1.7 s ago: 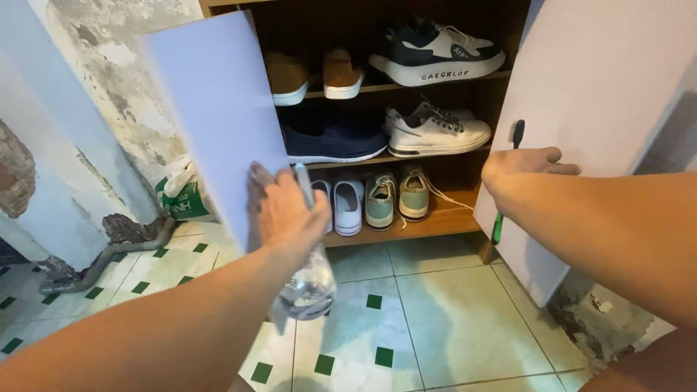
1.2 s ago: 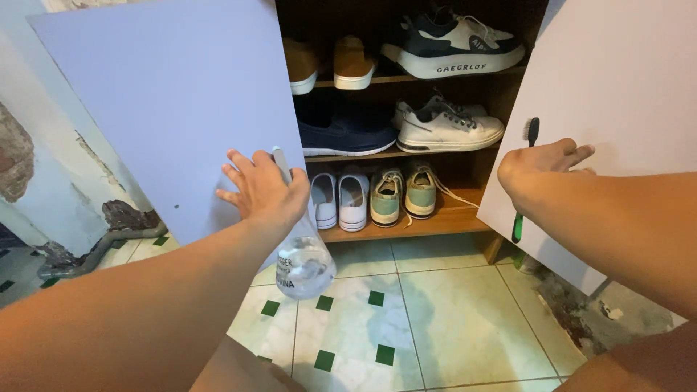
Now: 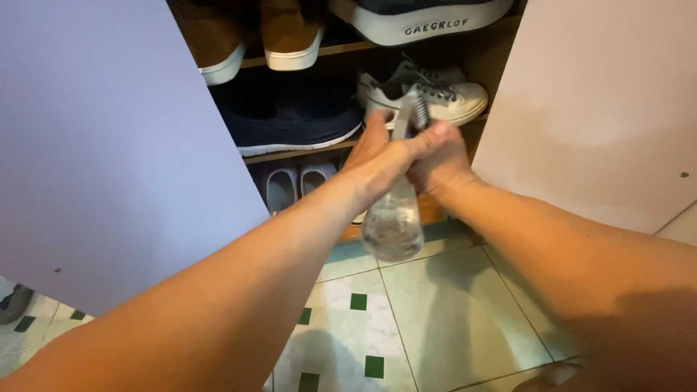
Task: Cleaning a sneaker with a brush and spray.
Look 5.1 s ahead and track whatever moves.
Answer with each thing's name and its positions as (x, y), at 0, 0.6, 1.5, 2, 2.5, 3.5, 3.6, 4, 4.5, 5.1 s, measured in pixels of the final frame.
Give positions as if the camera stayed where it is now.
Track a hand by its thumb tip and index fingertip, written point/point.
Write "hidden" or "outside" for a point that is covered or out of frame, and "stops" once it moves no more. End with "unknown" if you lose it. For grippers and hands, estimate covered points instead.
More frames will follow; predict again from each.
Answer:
white and navy sneaker: (423, 17) (423, 17) (423, 17) (423, 17) (451, 8) (364, 186) (348, 217) (345, 241) (361, 230) (356, 216)
clear trigger spray bottle: (394, 207) (380, 172) (462, 153) (470, 179) (493, 175) (468, 255) (463, 288) (451, 316) (460, 313) (487, 312)
green and black toothbrush: (425, 147) (440, 105) (363, 119) (317, 27) outside (295, 96) (282, 135) (295, 157) (292, 150) (293, 142)
left hand: (436, 125)/(393, 112) (456, 199)/(435, 192) (334, 136)/(338, 136) (352, 58)/(343, 81) (397, 8)/outside (320, 132)/(317, 140) (310, 169)/(308, 176) (314, 190)/(308, 195) (309, 173)/(309, 187) (303, 158)/(299, 166)
right hand: (394, 147)/(392, 137) (394, 106)/(427, 115) (465, 81)/(481, 55) (460, 102)/(461, 89) (485, 110)/(483, 91) (449, 193)/(430, 174) (436, 224)/(415, 204) (422, 258)/(402, 238) (435, 252)/(420, 232) (459, 241)/(452, 227)

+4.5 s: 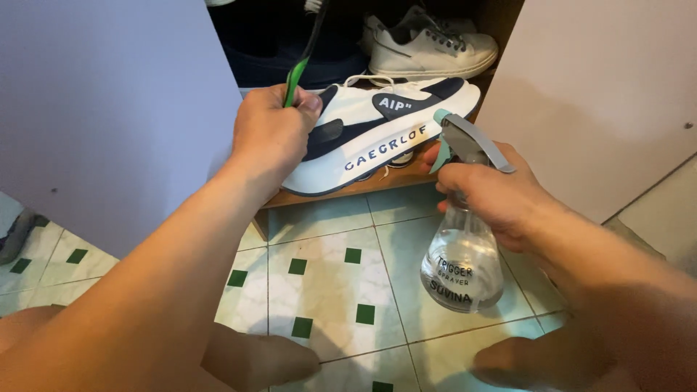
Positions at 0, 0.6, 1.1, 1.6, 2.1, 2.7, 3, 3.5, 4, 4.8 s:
white and navy sneaker: (376, 131) (370, 115) (373, 107) (383, 95) (390, 105) (393, 117) (397, 126) (381, 137) (382, 148) (376, 176)
clear trigger spray bottle: (463, 242) (489, 237) (481, 215) (476, 222) (471, 246) (492, 263) (513, 233) (531, 231) (492, 256) (490, 234)
green and black toothbrush: (297, 70) (299, 59) (305, 51) (324, 41) (341, 47) (344, 57) (343, 83) (338, 123) (347, 119) (340, 127)
left hand: (315, 97)/(314, 114) (309, 78)/(304, 89) (316, 68)/(305, 85) (328, 60)/(317, 75) (346, 70)/(338, 79) (354, 84)/(344, 95) (346, 99)/(334, 109) (313, 128)/(322, 112) (323, 135)/(333, 119) (343, 149)/(333, 155)
right hand: (442, 183)/(427, 163) (466, 173)/(459, 161) (471, 162)/(455, 145) (457, 158)/(455, 148) (433, 195)/(427, 175) (424, 217)/(421, 214) (469, 171)/(458, 159) (493, 166)/(484, 159) (435, 222)/(420, 215) (502, 212)/(512, 237)

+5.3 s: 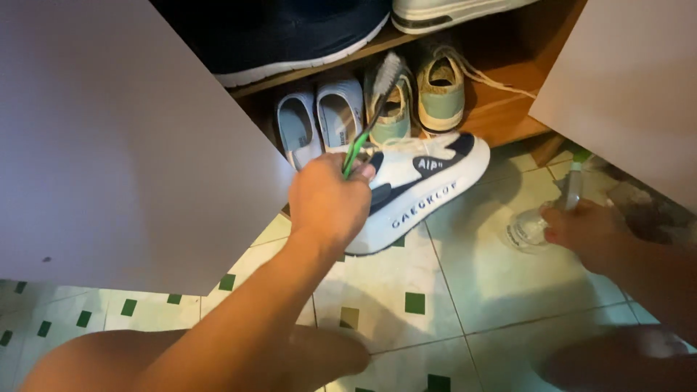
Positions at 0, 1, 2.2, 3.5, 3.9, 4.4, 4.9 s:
white and navy sneaker: (412, 185) (503, 154) (427, 229) (454, 238) (447, 242) (408, 273) (361, 254)
clear trigger spray bottle: (541, 218) (514, 342) stops
green and black toothbrush: (358, 143) (306, 79) (557, 148) hidden (584, 230) (544, 127) (494, 247)
left hand: (368, 168)/(358, 171) (382, 122)/(385, 156) (360, 196)/(367, 212) (349, 212)/(383, 209) (376, 204)/(398, 206) (348, 246)/(366, 250) (311, 236)/(347, 239)
right hand: (544, 228)/(546, 214) (407, 212)/(368, 212) (536, 67)/(540, 119) (552, 35)/(465, 74) (564, 27)/(496, 84) (599, 132)/(567, 138) (566, 247)/(559, 242)

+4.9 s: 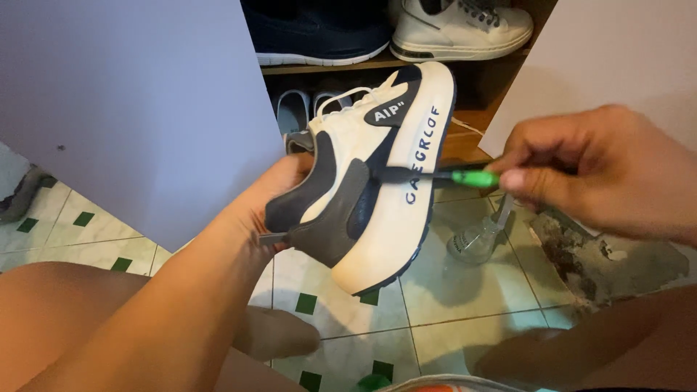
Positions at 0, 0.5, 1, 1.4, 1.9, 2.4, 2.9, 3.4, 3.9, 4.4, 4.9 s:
white and navy sneaker: (368, 180) (374, 166) (366, 160) (364, 161) (379, 160) (385, 162) (369, 159) (363, 167) (362, 165) (362, 164) (363, 134)
green and black toothbrush: (468, 177) (498, 113) (497, 143) (459, 177) (473, 129) (503, 94) (480, 170) (503, 69) (481, 83) (443, 162) (490, 92)
left hand: (333, 157)/(358, 169) (325, 150)/(350, 160) (323, 148)/(348, 157) (327, 144)/(353, 150) (330, 148)/(358, 150) (336, 145)/(358, 148) (324, 150)/(349, 153) (317, 141)/(340, 153) (324, 145)/(344, 156) (328, 143)/(349, 152) (329, 122)/(354, 131)
right hand: (516, 172)/(511, 173) (525, 144)/(515, 156) (549, 119)/(540, 127) (518, 154)/(496, 151) (499, 160)/(489, 164) (542, 96)/(535, 101) (529, 152)/(523, 152) (515, 74)/(500, 77) (515, 58)/(503, 64) (489, 126)/(470, 124) (503, 107)/(500, 108)

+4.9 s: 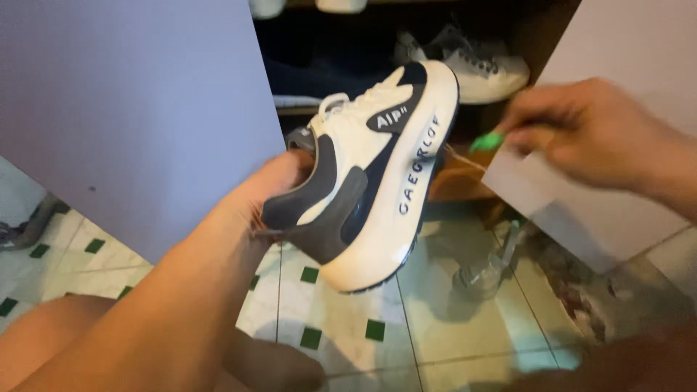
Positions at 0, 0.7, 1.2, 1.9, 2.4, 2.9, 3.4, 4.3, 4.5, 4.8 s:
white and navy sneaker: (368, 176) (400, 157) (428, 166) (424, 148) (421, 154) (405, 142) (390, 151) (378, 169) (371, 145) (379, 144)
green and black toothbrush: (486, 143) (479, 179) (555, 87) (562, 77) (540, 112) (511, 192) (557, 98) (541, 142) (553, 84) (538, 95)
left hand: (336, 166)/(359, 173) (361, 137)/(384, 144) (383, 128)/(401, 134) (375, 118)/(397, 123) (379, 123)/(403, 130) (364, 115)/(393, 124) (354, 107)/(374, 119) (345, 119)/(362, 130) (344, 103)/(370, 118) (343, 124)/(368, 130)
right hand: (498, 157)/(495, 157) (506, 193)/(505, 193) (586, 113)/(572, 128) (576, 101)/(573, 117) (595, 103)/(578, 111) (547, 186)/(539, 190) (580, 109)/(577, 115) (563, 155)/(559, 164) (590, 90)/(577, 96) (560, 122)/(551, 133)

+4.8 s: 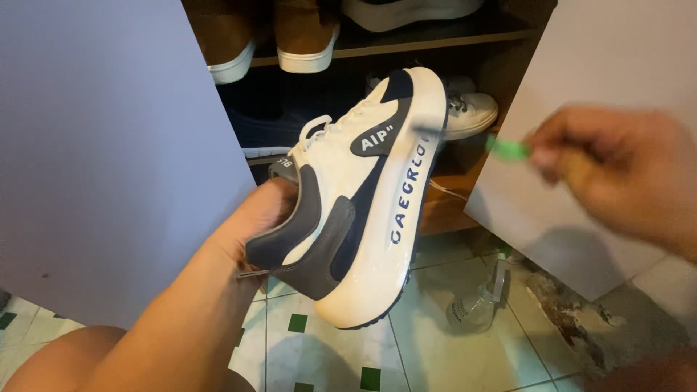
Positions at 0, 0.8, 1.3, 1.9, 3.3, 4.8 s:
white and navy sneaker: (354, 198) (348, 186) (343, 175) (378, 190) (395, 196) (379, 232)
green and black toothbrush: (505, 147) (490, 178) (489, 211) (459, 175) (513, 112) (525, 155)
left hand: (316, 181)/(342, 183) (309, 174)/(332, 176) (293, 173)/(315, 176) (330, 168)/(357, 178) (353, 170)/(375, 173) (329, 189)/(346, 181)
right hand: (531, 173)/(523, 184) (512, 212)/(504, 224) (527, 219)/(521, 230) (511, 152)/(489, 155) (558, 103)/(551, 109) (565, 142)/(553, 153)

